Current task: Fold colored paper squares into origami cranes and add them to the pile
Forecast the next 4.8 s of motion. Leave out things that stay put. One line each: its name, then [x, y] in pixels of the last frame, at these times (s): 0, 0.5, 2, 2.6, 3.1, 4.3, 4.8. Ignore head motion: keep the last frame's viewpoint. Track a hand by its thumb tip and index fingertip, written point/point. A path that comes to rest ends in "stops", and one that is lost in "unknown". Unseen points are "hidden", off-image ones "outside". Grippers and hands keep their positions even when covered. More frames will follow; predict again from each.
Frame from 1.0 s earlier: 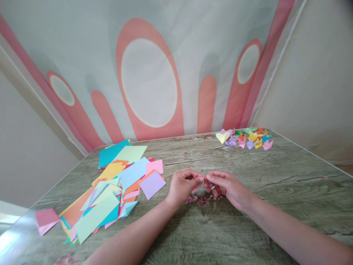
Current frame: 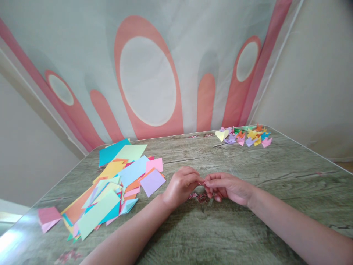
left hand: [201, 182]/[205, 184] [204, 184]/[202, 184] [205, 178]/[201, 183] [203, 175]/[199, 180] [204, 178]/[203, 181] [204, 177]/[200, 183] [204, 175]/[199, 180]
right hand: [207, 186]/[207, 188] [205, 183]/[207, 187] [208, 181]/[205, 183] [206, 177]/[204, 182] stops

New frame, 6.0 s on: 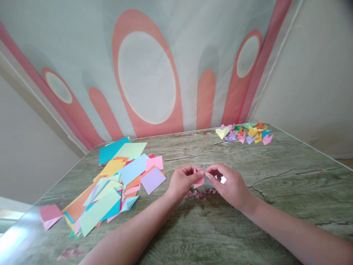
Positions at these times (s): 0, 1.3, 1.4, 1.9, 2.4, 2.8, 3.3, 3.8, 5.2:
pink origami crane: [199, 178] [201, 177] [201, 177] [199, 175] [201, 176] [200, 172] [201, 175] [203, 176] [241, 148]
left hand: [205, 173]/[203, 176] [204, 173]/[201, 178] [205, 173]/[201, 179] [205, 174]/[200, 181] [204, 175]/[200, 182] [203, 174]/[200, 176] [206, 178]/[203, 178] [206, 179]/[204, 179] [190, 172]/[193, 171]
right hand: [208, 175]/[208, 175] [208, 171]/[208, 174] [207, 172]/[208, 175] [207, 173]/[207, 178] [207, 175]/[206, 177] [208, 171]/[207, 172] [207, 174]/[207, 179] [206, 176]/[206, 179] [244, 150]/[243, 150]

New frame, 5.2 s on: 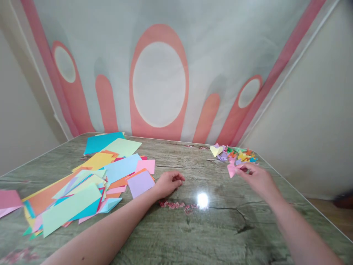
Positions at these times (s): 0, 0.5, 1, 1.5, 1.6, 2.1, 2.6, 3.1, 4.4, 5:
pink origami crane: [232, 169] [247, 177] [241, 171] [205, 179] [198, 181] [196, 185] [193, 181] [194, 181] [194, 181] [191, 186]
left hand: [182, 183]/[185, 183] [182, 182]/[185, 183] [182, 182]/[185, 183] [194, 186]/[194, 183] [196, 188]/[195, 184] [197, 188]/[194, 188] [196, 185]/[193, 188] [195, 185]/[190, 188] [194, 184]/[192, 180] [190, 185]/[190, 186]
right hand: [235, 172]/[234, 172] [249, 179]/[249, 178] [241, 173]/[239, 173] [207, 179]/[207, 180] [200, 181]/[200, 184] [196, 187]/[194, 188] [196, 184]/[196, 189] [195, 185]/[197, 190] [195, 184]/[196, 188] [195, 185]/[195, 182]

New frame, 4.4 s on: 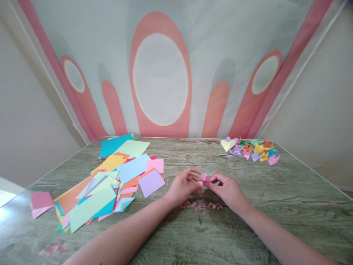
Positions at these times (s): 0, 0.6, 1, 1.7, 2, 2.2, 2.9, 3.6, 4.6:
pink origami crane: [204, 180] [202, 184] [202, 190] stops
left hand: [204, 183]/[202, 179] [200, 184]/[200, 185] [199, 190]/[198, 192] [199, 190]/[199, 191] [199, 190]/[199, 191] [199, 190]/[199, 190] [200, 190]/[198, 191] [199, 190]/[198, 191] [190, 179]/[192, 177]
right hand: [205, 183]/[207, 186] [205, 184]/[205, 181] [202, 189]/[204, 191] stops

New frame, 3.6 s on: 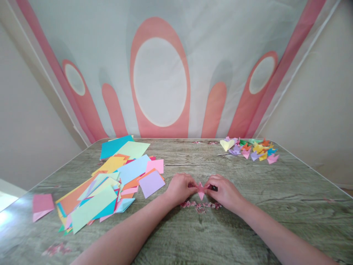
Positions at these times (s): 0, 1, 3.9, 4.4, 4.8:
pink origami crane: [201, 191] [201, 190] [283, 161] stops
lavender paper square: [152, 183] [152, 183] [152, 183] [159, 184] [161, 188]
orange paper square: hidden hidden [151, 172] [156, 178] [161, 184]
left hand: [199, 190]/[198, 190] [189, 178]/[192, 177] [192, 179]/[197, 178] [165, 180]/[164, 169] [161, 198]/[161, 188]

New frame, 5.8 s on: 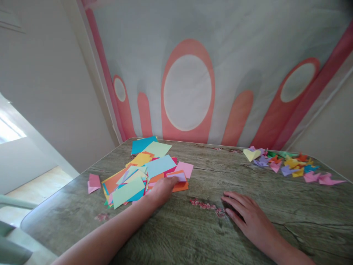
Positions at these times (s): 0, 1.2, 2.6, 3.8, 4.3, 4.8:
lavender paper square: [177, 177] [221, 203] [222, 204] [226, 196] [228, 197] [228, 197]
left hand: [173, 185]/[180, 182] [212, 209]/[214, 210] [214, 212]/[214, 214] [224, 186]/[236, 201] [234, 205]/[236, 211] [235, 203]/[237, 210]
right hand: [229, 211]/[222, 200] [233, 217]/[228, 215] [234, 217]/[231, 216] [233, 196]/[235, 203] [234, 197]/[237, 205] [234, 196]/[238, 205]

